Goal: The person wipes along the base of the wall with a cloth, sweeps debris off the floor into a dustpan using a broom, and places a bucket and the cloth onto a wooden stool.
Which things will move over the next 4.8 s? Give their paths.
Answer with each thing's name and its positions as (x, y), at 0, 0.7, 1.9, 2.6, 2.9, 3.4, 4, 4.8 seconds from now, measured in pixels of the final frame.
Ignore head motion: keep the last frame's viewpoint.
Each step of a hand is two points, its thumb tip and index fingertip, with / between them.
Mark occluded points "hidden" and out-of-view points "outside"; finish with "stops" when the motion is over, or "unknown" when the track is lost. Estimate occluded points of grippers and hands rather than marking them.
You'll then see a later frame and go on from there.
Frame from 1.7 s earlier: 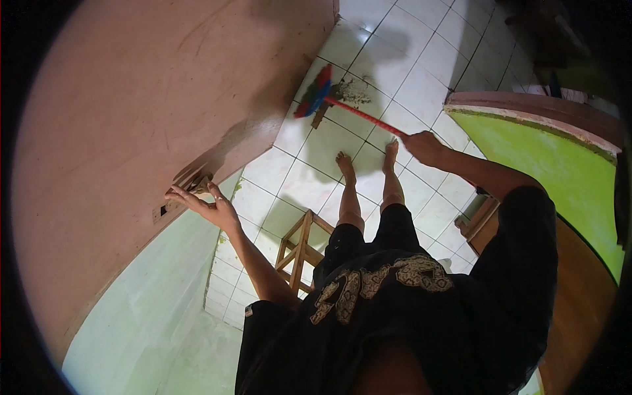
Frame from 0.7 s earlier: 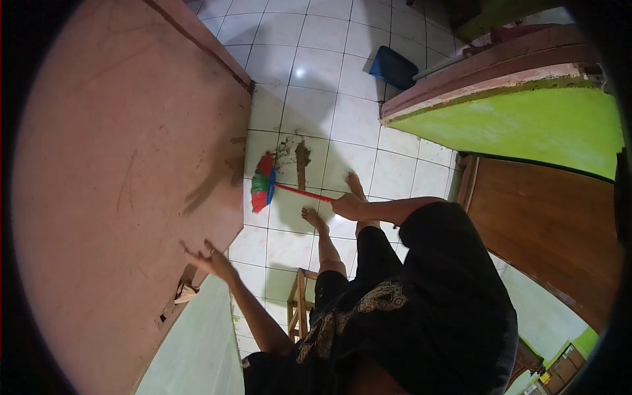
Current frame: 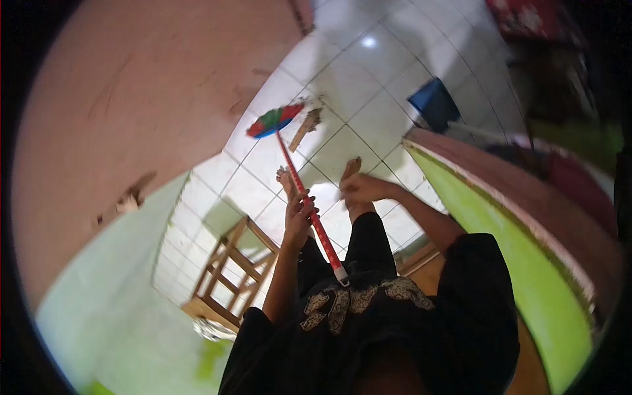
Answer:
red-handled broom with red and green bristles: (291, 168) (301, 159) (272, 211) (283, 194) (282, 180) (240, 231) (257, 220) (282, 212)
blue long-handled dustpan: (436, 105) (429, 102) (204, 229) (206, 246) (228, 245) (250, 268) (231, 273) (265, 279)
left hand: (309, 205)/(308, 193) (336, 207)/(331, 199) (291, 224)/(329, 213) (276, 253)/(284, 244) (267, 272)/(270, 267) (266, 301)/(269, 295) (266, 306)/(262, 303) (283, 313)/(285, 310)
right hand: (348, 195)/(343, 193) (488, 141)/(493, 130) (304, 235)/(303, 220) (328, 228)/(323, 213) (356, 227)/(346, 209) (279, 233)/(280, 235) (319, 241)/(316, 235) (328, 230)/(329, 228)

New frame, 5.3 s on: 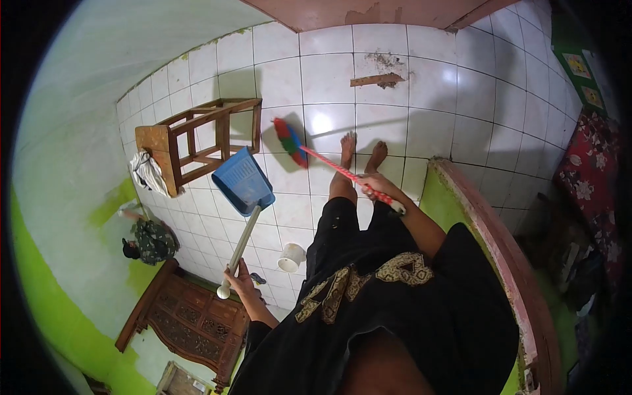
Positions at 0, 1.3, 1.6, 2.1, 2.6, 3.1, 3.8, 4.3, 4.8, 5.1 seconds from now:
red-handled broom with red and green bristles: (332, 164) (410, 144) (415, 109) (442, 101) (472, 102) (428, 80) (394, 63) (380, 67) (342, 66) (325, 64)
blue long-handled dustpan: (244, 183) (273, 133) (300, 100) (315, 63) (322, 56) (327, 56) (326, 57) (322, 69) (315, 82) (308, 91)
left hand: (224, 269)/(229, 263) (232, 192)/(233, 190) (255, 129)/(252, 126) (282, 77)/(279, 73) (294, 65)/(291, 61) (300, 65)/(296, 61) (300, 67)/(295, 63) (293, 86)/(289, 83) (286, 106)/(283, 104) (281, 119)/(278, 116)
right hand: (363, 179)/(365, 185) (438, 201)/(442, 189) (457, 228)/(462, 208) (435, 153)/(440, 156) (461, 152)/(465, 155) (430, 139)/(437, 128) (405, 130)/(410, 111) (414, 139)/(412, 119) (384, 127)/(380, 109) (363, 128)/(359, 110)

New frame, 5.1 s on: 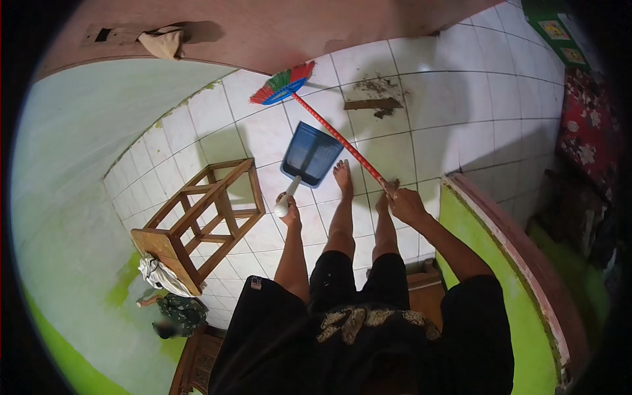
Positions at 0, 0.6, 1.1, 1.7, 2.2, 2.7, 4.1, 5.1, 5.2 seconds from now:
red-handled broom with red and green bristles: (329, 127) (300, 123) (330, 127) (409, 129) (453, 154) (385, 164) (427, 180) (373, 186) (381, 185)
blue long-handled dustpan: (311, 155) (310, 153) (313, 149) (318, 135) (329, 120) (335, 120) (329, 125) (322, 136) (322, 136)
flat brown scrap of wood: (373, 104) (373, 104) (373, 104) (373, 104) (373, 104) (344, 105) (333, 123) (316, 133) (319, 130)
left hand: (290, 196)/(285, 192) (290, 199)/(285, 195) (291, 201)/(285, 198) (293, 178)/(288, 174) (298, 150)/(294, 146) (306, 148)/(302, 143) (297, 162)/(294, 157) (295, 167)/(291, 163) (294, 168)/(290, 164)
right hand: (391, 198)/(383, 179) (352, 193)/(349, 177) (389, 197)/(383, 181) (453, 217)/(453, 200) (462, 237)/(467, 222) (414, 257)/(417, 241) (429, 262)/(431, 255) (418, 276)/(421, 258) (422, 279)/(425, 261)

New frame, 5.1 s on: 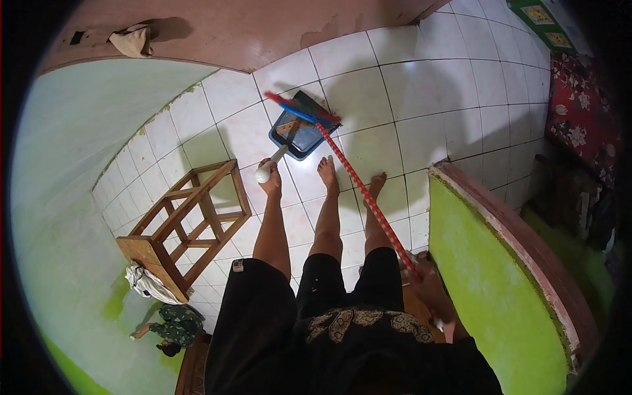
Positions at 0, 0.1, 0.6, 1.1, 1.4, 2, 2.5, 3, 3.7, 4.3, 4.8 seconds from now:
red-handled broom with red and green bristles: (354, 176) (362, 174) (349, 179) (404, 189) (348, 191) (342, 185) (347, 162) (357, 183) (348, 188) (332, 212) (312, 221)
blue long-handled dustpan: (300, 129) (300, 130) (299, 130) (280, 141) (283, 139) (284, 144) (278, 151) (279, 160) (279, 181) (269, 188) (265, 190)
flat brown scrap of wood: (293, 126) (297, 123) (296, 126) (286, 140) (290, 137) (287, 139) (288, 147) (289, 150) (289, 160) (285, 163) (283, 166)
left hand: (273, 163)/(270, 160) (273, 165)/(269, 161) (272, 169)/(268, 164) (253, 186)/(250, 181) (258, 181)/(253, 176) (259, 184)/(255, 180) (258, 197)/(253, 193) (262, 206)/(256, 202) (266, 220)/(261, 217) (259, 225)/(255, 223) (256, 229)/(252, 225)
right hand: (409, 270)/(410, 250) (414, 272)/(416, 252) (405, 281)/(406, 264) (417, 289)/(421, 277) (390, 291)/(392, 275) (390, 260)/(391, 241) (392, 247)/(394, 228) (417, 280)/(416, 260) (398, 256)/(398, 240) (388, 294)/(388, 276) (372, 300)/(374, 283)

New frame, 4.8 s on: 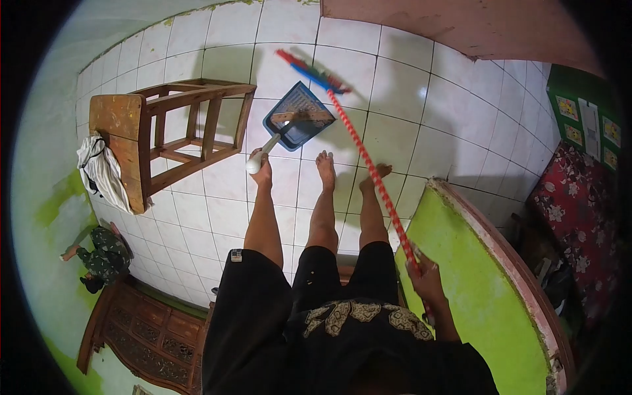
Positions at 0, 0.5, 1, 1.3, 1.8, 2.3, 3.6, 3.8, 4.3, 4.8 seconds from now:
red-handled broom with red and green bristles: (366, 158) (355, 172) (377, 168) (372, 143) (347, 171) (420, 175) (368, 185) (396, 163) (343, 184) (356, 110)
blue long-handled dustpan: (298, 118) (295, 119) (293, 119) (292, 121) (285, 128) (284, 129) (299, 125) (293, 128) (274, 146) (272, 161)
flat brown scrap of wood: (300, 116) (295, 115) (296, 117) (295, 119) (285, 126) (286, 129) (299, 123) (295, 128) (277, 146) (274, 159)
left hand: (265, 155)/(262, 150) (265, 155)/(261, 149) (261, 160)/(258, 155) (262, 167)/(258, 162) (259, 173)/(255, 169) (256, 177)/(251, 170) (269, 167)/(266, 159) (266, 176)/(263, 169) (261, 198)/(256, 193) (268, 215)/(264, 213)
right hand: (408, 264)/(411, 246) (407, 269)/(408, 251) (405, 255)/(411, 236) (415, 250)/(417, 229) (402, 254)/(401, 233) (428, 256)/(436, 238) (405, 284)/(405, 266) (425, 263)/(430, 243) (395, 266)/(396, 246) (410, 174)/(406, 153)

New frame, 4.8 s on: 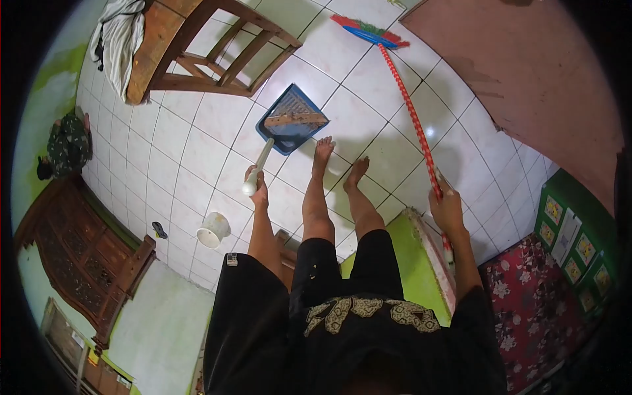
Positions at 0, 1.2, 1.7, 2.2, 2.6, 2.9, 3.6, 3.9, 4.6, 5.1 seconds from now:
red-handled broom with red and green bristles: (414, 117) (317, 150) (345, 172) (317, 216) (337, 207) (300, 217) (322, 206) (344, 213) (304, 222) (341, 205)
blue long-handled dustpan: (291, 119) (259, 166) (248, 173) (248, 171) (247, 170) (246, 170) (246, 171) (235, 183) (245, 183) (247, 183)
flat brown scrap of wood: (294, 119) (261, 164) (250, 172) (250, 170) (249, 169) (248, 169) (247, 169) (236, 181) (247, 182) (249, 182)
left hand: (260, 171)/(257, 167) (253, 209)/(248, 207) (244, 209)/(240, 206) (242, 206)/(237, 203) (242, 208)/(238, 205) (240, 206)/(236, 203) (238, 208)/(233, 205) (233, 219)/(229, 216) (239, 222)/(235, 217) (241, 222)/(237, 218)
right hand: (433, 195)/(436, 175) (392, 232)/(384, 213) (399, 261)/(401, 243) (375, 309)/(379, 291) (368, 289)/(375, 277) (351, 306)/(357, 285) (372, 289)/(377, 273) (383, 309)/(388, 291) (358, 305)/(363, 287) (373, 287)/(380, 267)

